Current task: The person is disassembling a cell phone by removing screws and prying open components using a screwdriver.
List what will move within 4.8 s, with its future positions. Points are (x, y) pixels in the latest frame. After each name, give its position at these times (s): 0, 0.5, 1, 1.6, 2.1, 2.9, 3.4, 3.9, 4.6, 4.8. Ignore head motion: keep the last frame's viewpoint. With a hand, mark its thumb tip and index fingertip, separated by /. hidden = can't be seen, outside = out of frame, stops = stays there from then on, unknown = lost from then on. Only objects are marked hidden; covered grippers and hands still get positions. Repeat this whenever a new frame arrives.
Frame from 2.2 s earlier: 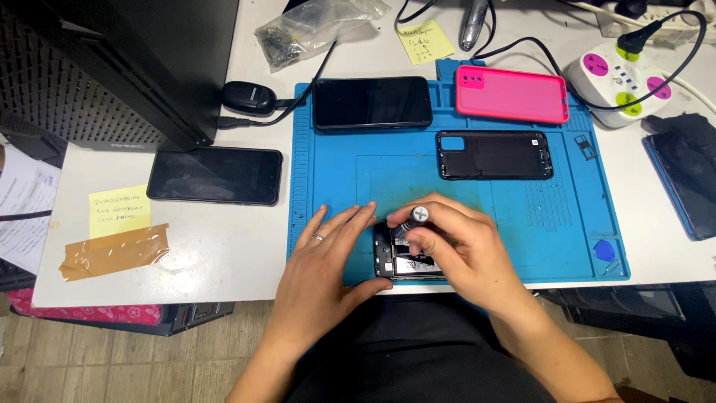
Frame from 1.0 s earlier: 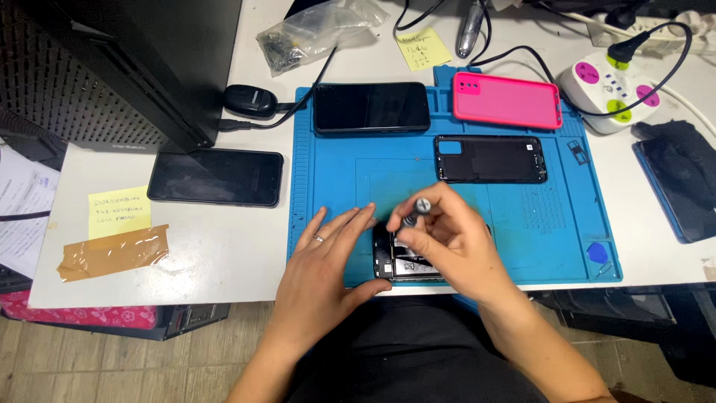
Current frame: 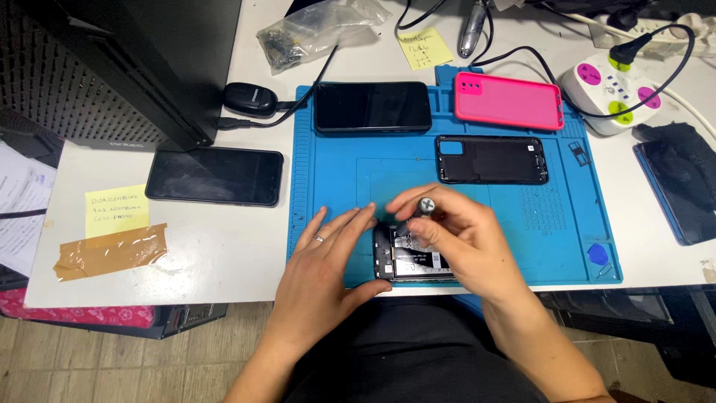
black precision screwdriver with silver cap: (416, 217) (409, 217) (416, 215) (416, 214) (422, 217) (549, 214) (569, 218) (569, 218) (562, 220) (558, 218)
left hand: (392, 285)/(372, 209) (392, 285)/(373, 208) (394, 285)/(374, 208) (393, 286)/(374, 207) (393, 285)/(375, 207) (377, 239)/(391, 244) (387, 235)/(388, 248) (389, 236)/(393, 230) (349, 229)/(353, 229) (282, 230)/(287, 232)
right hand: (408, 220)/(403, 217) (410, 223)/(415, 216) (408, 229)/(406, 203) (412, 223)/(399, 212) (419, 225)/(404, 204) (541, 218)/(539, 201) (564, 221)/(566, 201) (568, 220)/(569, 202) (563, 222)/(564, 204) (558, 221)/(560, 202)

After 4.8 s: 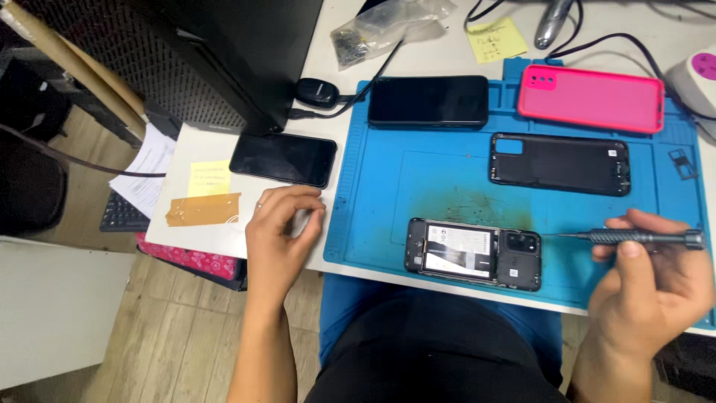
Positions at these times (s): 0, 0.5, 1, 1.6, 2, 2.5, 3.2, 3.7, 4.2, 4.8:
black precision screwdriver with silver cap: (630, 237) (632, 236) (627, 234) (465, 233) (458, 228) (455, 227) (452, 226) (435, 230) (425, 231) (423, 225)
left hand: (322, 209)/(325, 211) (335, 211)/(339, 206) (382, 233)/(383, 223) (415, 273)/(414, 206) (414, 270)/(409, 204) (412, 269)/(409, 226) (412, 270)/(408, 225) stops
right hand: (627, 240)/(638, 220) (625, 238)/(637, 217) (626, 237)/(637, 220) (454, 240)/(458, 226) (448, 233)/(452, 223) (445, 232)/(450, 223) (441, 233)/(447, 223) (425, 236)/(420, 225) (417, 234)/(417, 231) (424, 224)/(409, 227)

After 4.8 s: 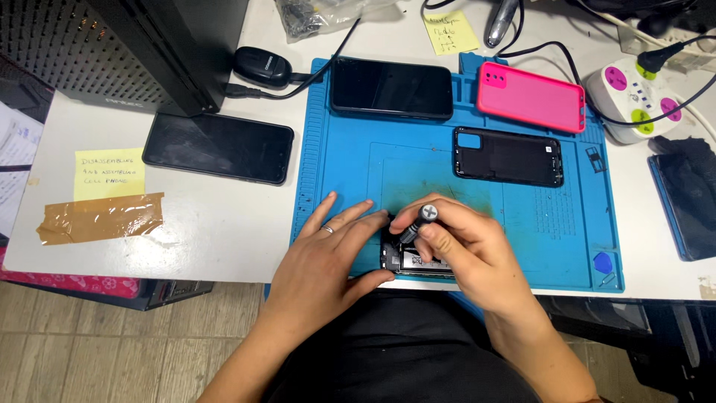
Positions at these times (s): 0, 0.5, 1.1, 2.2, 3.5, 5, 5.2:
black precision screwdriver with silver cap: (416, 226) (421, 221) (417, 223) (427, 223) (536, 223) (552, 228) (552, 228)
left hand: (396, 276)/(384, 223) (395, 276)/(385, 223) (396, 276)/(384, 222) (396, 276)/(387, 221) (388, 246)/(395, 250) (399, 242)/(400, 249) (406, 248)/(411, 241)
right hand: (421, 226)/(397, 229) (419, 227)/(404, 224) (422, 223)/(408, 219) (411, 235)/(410, 223) (515, 226)/(524, 212) (538, 227)/(548, 218) (536, 226)/(547, 217)

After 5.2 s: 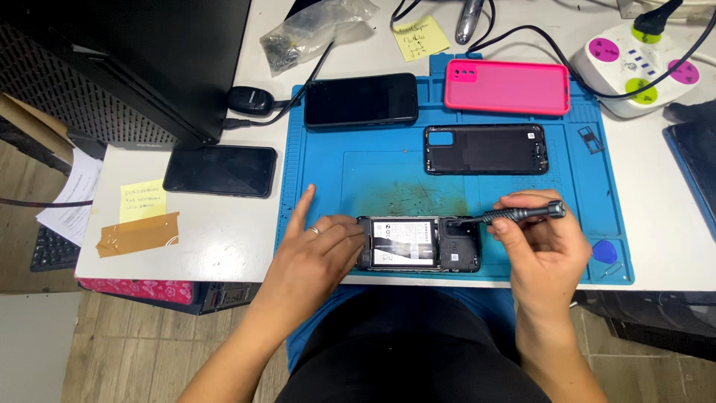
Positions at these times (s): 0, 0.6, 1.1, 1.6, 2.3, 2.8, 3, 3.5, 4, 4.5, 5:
black precision screwdriver with silver cap: (514, 215) (514, 215) (515, 215) (515, 212) (517, 213) (510, 213) (438, 231) (380, 223) (353, 232) (347, 225) (349, 214)
left hand: (364, 244)/(367, 237) (354, 245)/(359, 250) (331, 232)/(330, 235) (275, 219)/(274, 219) (277, 216)/(281, 212) (354, 268)/(347, 225) (363, 270)/(354, 206) (359, 269)/(344, 203) stops
right hand: (497, 215)/(508, 205) (497, 216)/(508, 206) (503, 216)/(514, 205) (500, 210)/(513, 200) (500, 211)/(513, 203) (493, 214)/(508, 202) (437, 232)/(439, 216) (372, 228)/(372, 219) (351, 240)/(342, 220) (346, 231)/(338, 229) (346, 230)/(342, 209)

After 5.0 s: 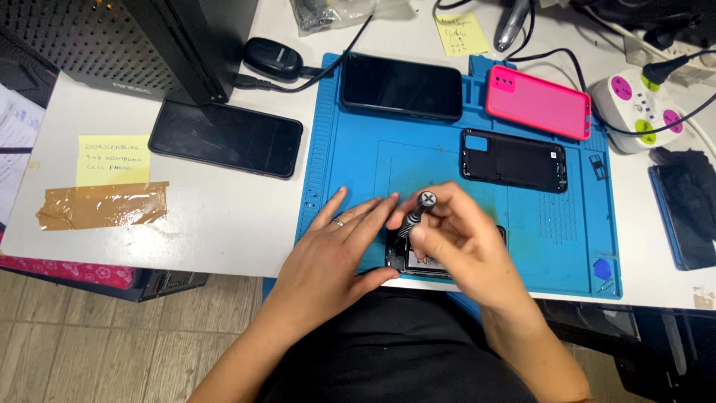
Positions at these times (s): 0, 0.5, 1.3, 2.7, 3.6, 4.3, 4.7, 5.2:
black precision screwdriver with silver cap: (415, 216) (422, 234) (414, 231) (426, 231) (430, 228) (445, 237) (440, 252) (453, 263)
right hand: (415, 233)/(402, 208) (414, 244)/(404, 229) (422, 234)/(395, 229) (414, 241)/(404, 224) (424, 238)/(407, 209) (437, 242)/(435, 229) (433, 258)/(427, 242) (436, 276)/(437, 257)

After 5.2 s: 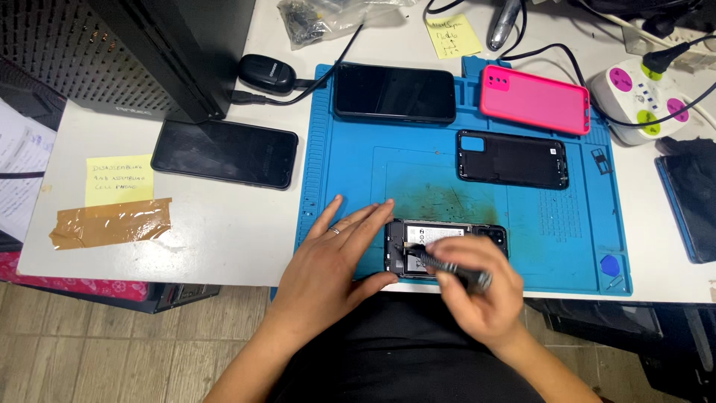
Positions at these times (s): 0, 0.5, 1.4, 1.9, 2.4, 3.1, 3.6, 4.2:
black precision screwdriver with silver cap: (450, 268) (440, 254) (425, 233) (426, 237) (423, 239) (438, 250) (430, 258) (412, 266)
right hand: (433, 281)/(433, 262) (433, 260)/(433, 246) (420, 249)/(410, 226) (413, 247)/(411, 233) (424, 244)/(413, 233) (430, 258)/(427, 240) (422, 265)/(418, 249) (413, 269)/(392, 251)

